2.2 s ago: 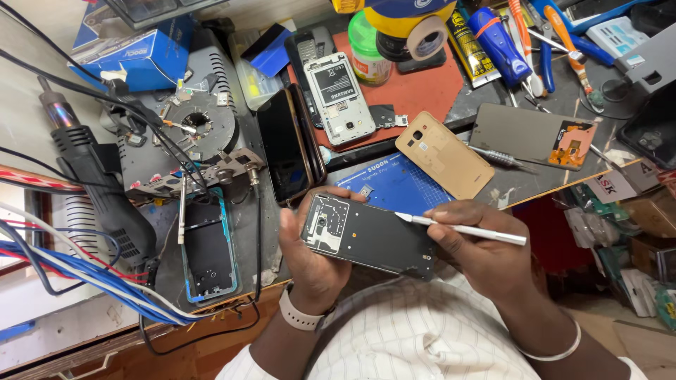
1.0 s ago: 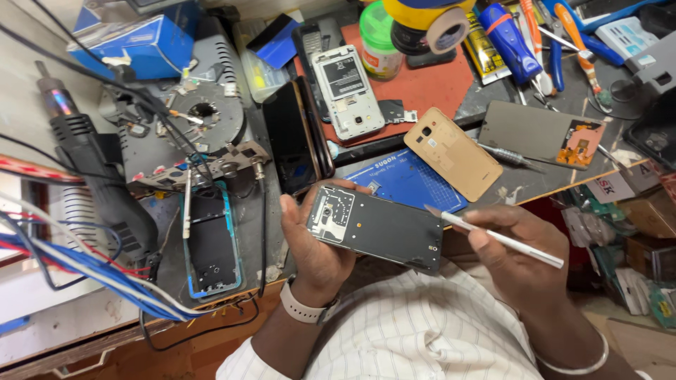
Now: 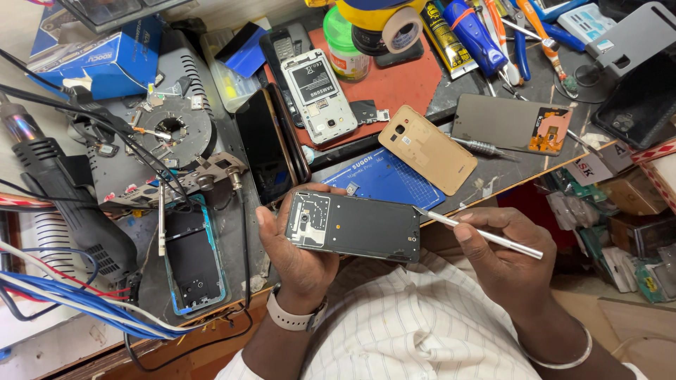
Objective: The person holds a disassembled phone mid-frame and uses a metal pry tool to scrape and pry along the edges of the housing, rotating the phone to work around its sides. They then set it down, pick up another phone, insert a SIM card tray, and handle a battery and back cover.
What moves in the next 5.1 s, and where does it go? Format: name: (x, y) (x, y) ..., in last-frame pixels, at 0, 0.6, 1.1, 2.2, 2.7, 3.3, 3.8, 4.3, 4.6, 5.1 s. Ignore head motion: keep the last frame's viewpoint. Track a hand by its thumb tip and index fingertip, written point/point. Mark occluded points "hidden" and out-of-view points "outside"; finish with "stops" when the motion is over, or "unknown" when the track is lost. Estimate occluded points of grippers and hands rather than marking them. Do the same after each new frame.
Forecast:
silver metal blade tool: (482, 234) (482, 229) (429, 226) (422, 213) (413, 210) (431, 211) (423, 205) (409, 204) (399, 199) (410, 200)
left hand: (253, 212)/(321, 193) (255, 209)/(319, 190) (261, 200)/(327, 192) (259, 196)/(327, 187) (258, 196)/(326, 183) (263, 202)/(327, 181) stops
right hand: (462, 229)/(468, 221) (463, 226)/(467, 218) (408, 226)/(418, 211) (408, 216)/(415, 203) (400, 212)/(407, 198) (407, 210)/(415, 198) (403, 208)/(409, 194) (389, 210)/(394, 196) (385, 203)/(393, 192) (390, 204)/(394, 197)

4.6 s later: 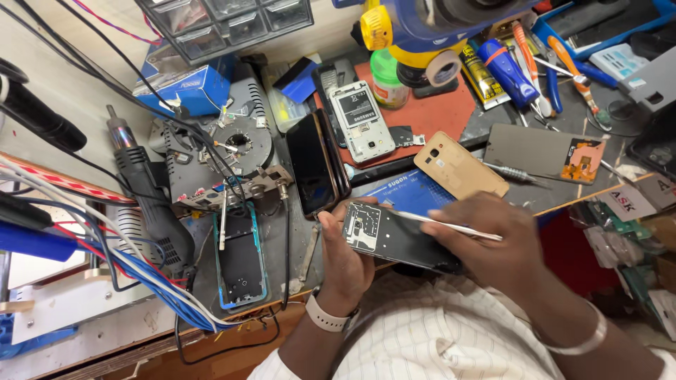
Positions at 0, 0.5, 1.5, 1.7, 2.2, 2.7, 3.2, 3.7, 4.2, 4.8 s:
black phone mid-frame: (402, 239) (403, 239) hidden hidden hidden hidden (513, 286) (588, 304) (396, 233) (392, 235)
silver metal blade tool: (444, 225) (455, 227) (415, 212) (435, 229) (542, 253) (477, 258) (569, 270) (674, 275) (551, 215) (456, 231)
left hand: (318, 218)/(371, 202) (321, 220)/(375, 204) (374, 216)/(393, 226) (375, 236)/(393, 233) (365, 284)/(360, 268) (375, 285)/(365, 271) (406, 279)/(392, 250) (442, 298)/(409, 223) (375, 260)/(426, 257) (362, 240)/(415, 243)
right hand: (430, 228)/(437, 218) (436, 230)/(439, 223) (408, 213)/(401, 202) (434, 237)/(409, 231) (502, 260)/(523, 251) (457, 263)/(466, 249) (565, 295)/(573, 281) (659, 319)/(672, 298) (540, 256)/(544, 223) (441, 245)/(440, 221)

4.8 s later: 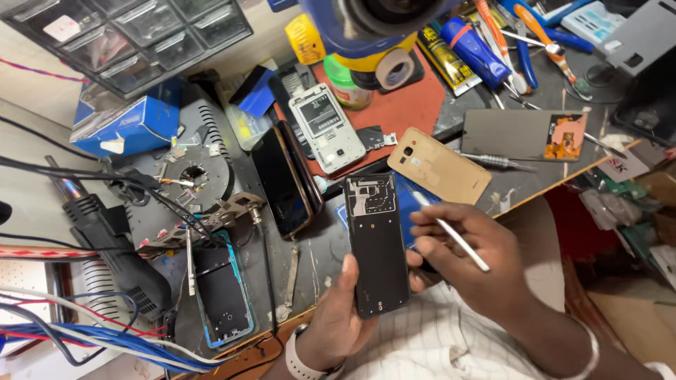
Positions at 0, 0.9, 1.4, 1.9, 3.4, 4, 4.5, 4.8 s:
black phone mid-frame: (377, 245) (393, 267) (394, 268) (392, 276) (391, 277) (390, 281) stops
silver metal blade tool: (447, 228) (470, 233) (468, 223) (472, 229) (475, 227) (466, 232) (470, 230) (446, 224)
left hand: (345, 255)/(404, 249) (386, 247)/(386, 222) (384, 248)/(388, 224) (384, 253)/(394, 228) (385, 252)/(395, 232) (384, 255)/(399, 231) (386, 253)/(401, 225) (385, 262)/(401, 236)
right hand: (432, 246)/(428, 219) (433, 220)/(435, 209) (430, 218)/(431, 207) (432, 227)/(434, 217) (429, 225)/(429, 217) (423, 230)/(422, 217) (426, 223)/(425, 211) (414, 229)/(413, 218)

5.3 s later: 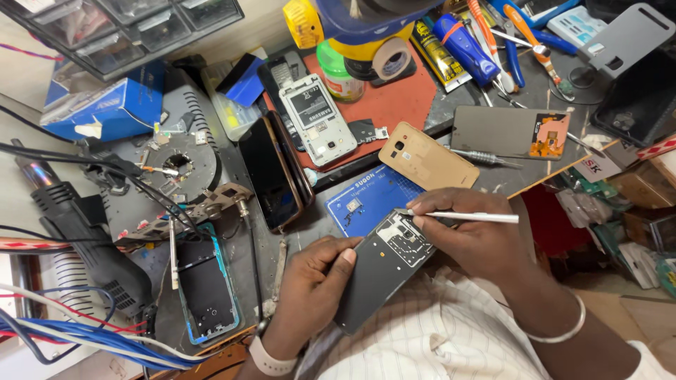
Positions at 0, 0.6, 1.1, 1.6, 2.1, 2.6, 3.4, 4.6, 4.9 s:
black phone mid-frame: (378, 270) (381, 275) (380, 271) (378, 276) (379, 272) (378, 274) (375, 271) (390, 331) (391, 307)
silver metal blade tool: (458, 215) (447, 212) (452, 198) (419, 228) (441, 204) (440, 211) (496, 189) (508, 269) (468, 269)
left hand: (351, 252)/(364, 244) (353, 252)/(367, 246) (348, 252)/(367, 243) (347, 254)/(365, 246) (345, 255)/(364, 245) (344, 256)/(364, 249) (338, 253)/(358, 243) (366, 294)/(367, 255) (367, 266)/(373, 239)
right hand: (422, 223)/(421, 214) (414, 231)/(409, 221) (406, 225)/(403, 217) (394, 245)/(387, 235) (405, 228)/(402, 215) (401, 234)/(398, 222) (451, 189)/(453, 175) (459, 241)/(460, 230) (424, 260)/(430, 243)

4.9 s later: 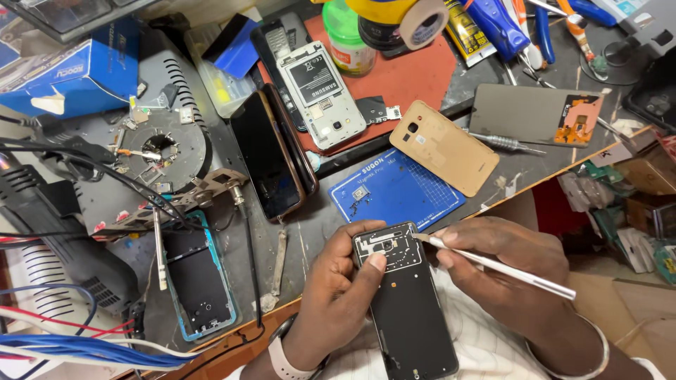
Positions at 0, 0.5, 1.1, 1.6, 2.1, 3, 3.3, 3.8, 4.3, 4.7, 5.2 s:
black phone mid-frame: (406, 302) (406, 304) (407, 303) (408, 305) (411, 323) (417, 327) (401, 290) (408, 264) (399, 263) (399, 263) (405, 288)
silver metal blade tool: (494, 265) (488, 260) (484, 270) (479, 275) (492, 274) (481, 279) (518, 254) (494, 264) (462, 276) (461, 275) (439, 280)
left hand: (380, 258)/(385, 228) (380, 260)/(386, 233) (381, 260)/(386, 232) (382, 262)/(387, 234) (384, 274)/(394, 247) (394, 281)/(402, 252) (368, 260)/(366, 229) (370, 259)/(361, 211) (364, 248)/(364, 208) (365, 248)/(363, 207) (373, 258)/(384, 226)
right hand: (444, 253)/(453, 236) (438, 245)/(451, 227) (436, 247)/(452, 231) (433, 250)/(444, 238) (438, 262)/(446, 249) (418, 268)/(429, 260) (459, 227)/(471, 219) (455, 237)/(454, 222) (423, 255)/(434, 246) (424, 254)/(435, 246) (402, 258)/(409, 250)

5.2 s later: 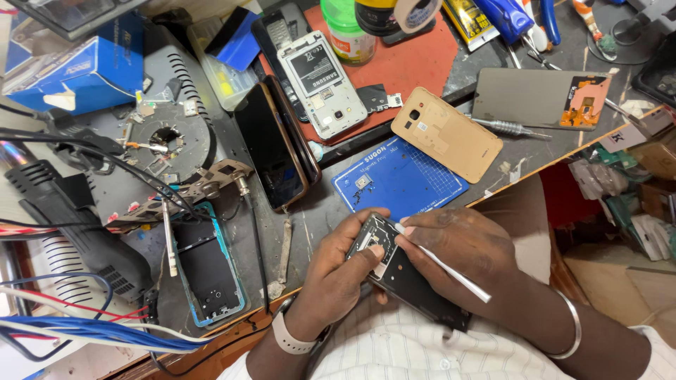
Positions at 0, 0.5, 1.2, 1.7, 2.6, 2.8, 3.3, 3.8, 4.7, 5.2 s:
black phone mid-frame: (409, 274) (412, 290) (410, 299) (409, 304) (410, 297) stops
silver metal blade tool: (441, 264) (437, 253) (445, 281) (453, 255) (459, 265) (460, 268) (440, 279) (443, 262) (457, 272) (447, 272)
left hand: (377, 245)/(388, 214) (372, 256)/(393, 226) (375, 261)/(396, 231) (372, 267)/(397, 234) (377, 259)/(392, 228) (378, 259)/(393, 228) (378, 259)/(394, 234) stops
right hand: (405, 244)/(411, 235) (399, 243)/(402, 231) (407, 251)/(418, 243) (409, 248)/(415, 236) (410, 249)/(426, 238) (409, 250)/(425, 241) (397, 251)/(408, 245) (403, 259)/(404, 243) (414, 255)/(427, 242) (402, 250)/(412, 239)

